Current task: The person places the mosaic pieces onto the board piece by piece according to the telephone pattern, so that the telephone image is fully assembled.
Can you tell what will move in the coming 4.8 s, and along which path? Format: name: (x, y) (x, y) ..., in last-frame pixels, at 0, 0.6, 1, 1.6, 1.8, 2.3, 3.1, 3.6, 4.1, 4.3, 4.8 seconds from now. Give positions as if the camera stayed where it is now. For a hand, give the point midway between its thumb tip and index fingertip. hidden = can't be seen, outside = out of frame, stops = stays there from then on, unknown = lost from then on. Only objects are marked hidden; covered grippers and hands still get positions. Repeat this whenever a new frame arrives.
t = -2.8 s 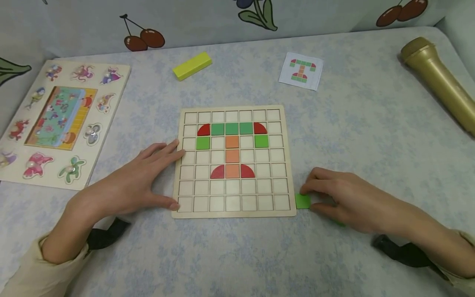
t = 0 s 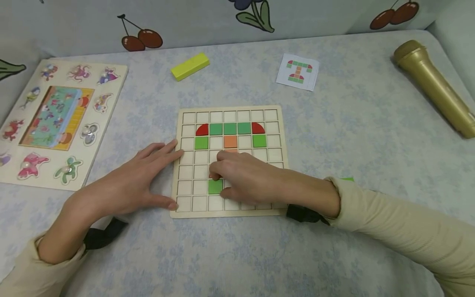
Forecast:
light green square tile: (336, 218) (336, 218) (336, 218) (336, 218) (336, 218) (336, 217) (263, 196) (231, 187) stops
right hand: (220, 190) (247, 191) (303, 204) (347, 220) (347, 222) (344, 222) (272, 201) (241, 190) stops

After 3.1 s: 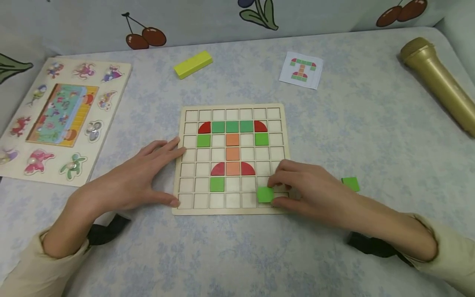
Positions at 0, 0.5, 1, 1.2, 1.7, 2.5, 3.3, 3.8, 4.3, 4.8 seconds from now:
light green square tile: (265, 195) (233, 185) stops
light green square tile: (351, 184) (351, 184) (351, 184) (351, 184) (351, 184) hidden (350, 184) (349, 184) (301, 187) (252, 185)
right hand: (273, 200) (243, 188) (241, 188) (241, 188) (242, 185) (308, 176) (360, 189) (358, 190) (309, 195) (261, 189)

